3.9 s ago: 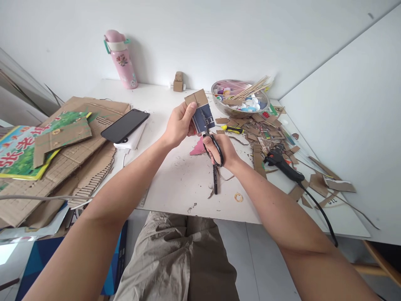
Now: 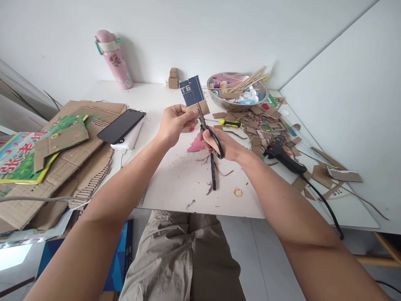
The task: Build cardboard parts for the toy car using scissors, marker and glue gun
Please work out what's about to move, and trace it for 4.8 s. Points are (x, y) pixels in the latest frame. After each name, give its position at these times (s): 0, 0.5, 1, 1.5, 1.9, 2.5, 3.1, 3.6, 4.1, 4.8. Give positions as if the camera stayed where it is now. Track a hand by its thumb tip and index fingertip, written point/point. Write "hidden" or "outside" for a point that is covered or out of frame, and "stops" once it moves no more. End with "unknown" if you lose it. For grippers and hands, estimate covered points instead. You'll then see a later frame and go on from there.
blue and brown cardboard piece: (194, 96) (194, 94) (194, 94) (194, 94) (196, 100) (199, 98) (200, 98) (204, 101) (202, 101) (199, 99)
left hand: (200, 111)/(184, 115) (202, 111)/(184, 115) (203, 112)/(183, 115) (201, 107)/(182, 114) (202, 105)/(185, 113) (206, 105)/(188, 114) (205, 106)/(187, 115) (209, 107)/(189, 118) unknown
right hand: (200, 127)/(204, 140) (201, 127)/(205, 140) (189, 130)/(208, 142) (191, 127)/(208, 143) (197, 127)/(207, 143) (185, 127)/(206, 143) (194, 128)/(207, 145) (196, 126)/(205, 144) (198, 129)/(203, 147) (187, 130)/(204, 148)

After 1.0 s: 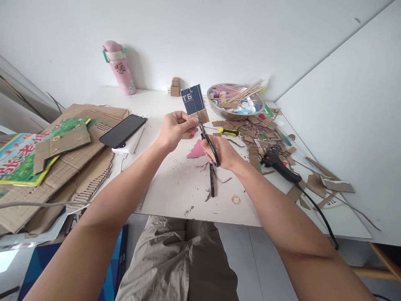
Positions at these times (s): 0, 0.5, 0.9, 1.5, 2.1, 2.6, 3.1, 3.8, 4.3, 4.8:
black-handled scissors: (206, 138) (204, 138) (206, 141) (207, 139) (205, 140) (207, 140) (203, 142) (202, 143) (193, 165) (196, 167)
blue and brown cardboard piece: (195, 104) (195, 103) (197, 109) (200, 108) (200, 108) (204, 111) (202, 110) (199, 108) (186, 104) (214, 127)
blue and brown cardboard strip printed T6: hidden hidden hidden hidden hidden hidden hidden (189, 117) (180, 112) (199, 132)
right hand: (190, 137)/(207, 149) (192, 136)/(207, 150) (198, 136)/(206, 150) (186, 135)/(205, 150) (195, 136)/(206, 152) (197, 134)/(204, 151) (198, 138)/(203, 154) (188, 138)/(203, 155) (195, 172)/(207, 168) (205, 119)/(206, 129)

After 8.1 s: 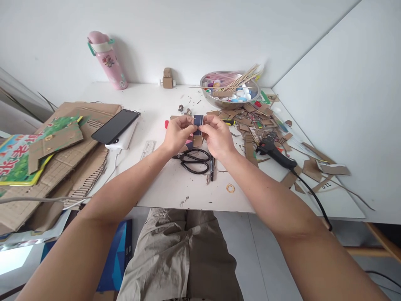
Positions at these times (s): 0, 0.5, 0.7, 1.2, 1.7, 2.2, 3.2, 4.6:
left hand: (196, 128)/(192, 126) (200, 127)/(193, 125) (198, 126)/(192, 125) (196, 129)/(190, 126) (204, 124)/(196, 127) (204, 109)/(203, 126) (223, 130)/(197, 134) (198, 126)/(190, 125)
right hand: (195, 128)/(200, 123) (196, 125)/(200, 120) (195, 126)/(199, 120) (194, 127)/(198, 121) (198, 125)/(202, 120) (194, 128)/(197, 127) (202, 122)/(205, 136) (194, 125)/(199, 124)

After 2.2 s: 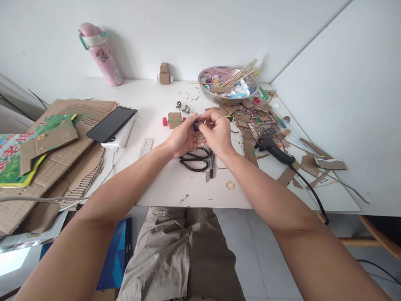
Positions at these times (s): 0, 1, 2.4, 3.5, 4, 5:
blue and brown cardboard piece: (198, 128) (201, 123) (194, 118) (198, 119) (200, 121) (194, 124)
left hand: (202, 105)/(202, 123) (222, 126)/(197, 131) (197, 123)/(189, 122) (196, 123)/(191, 119) (198, 121)/(191, 121) (200, 107)/(194, 126)
right hand: (193, 124)/(195, 123) (201, 117)/(204, 133) (192, 122)/(198, 121) (193, 123)/(200, 119) (195, 122)/(207, 121) (199, 122)/(195, 123)

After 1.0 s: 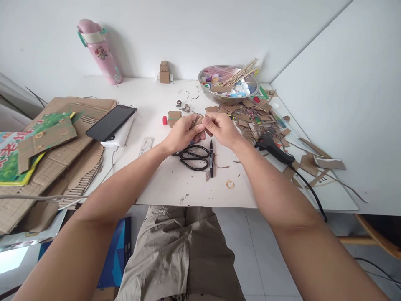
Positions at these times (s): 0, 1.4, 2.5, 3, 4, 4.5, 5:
blue and brown cardboard piece: (201, 122) (194, 117) (198, 119) (200, 120) (194, 123) (197, 124) (197, 125)
left hand: (223, 125)/(197, 130) (197, 122)/(189, 121) (196, 122)/(192, 118) (198, 121)/(191, 120) (200, 106)/(194, 125) (200, 106)/(190, 127) (207, 112)/(197, 123)
right hand: (202, 116)/(204, 132) (192, 121)/(198, 120) (194, 122)/(200, 119) (195, 121)/(207, 121) (200, 121)/(195, 122) (184, 133)/(193, 121) (186, 137)/(197, 122)

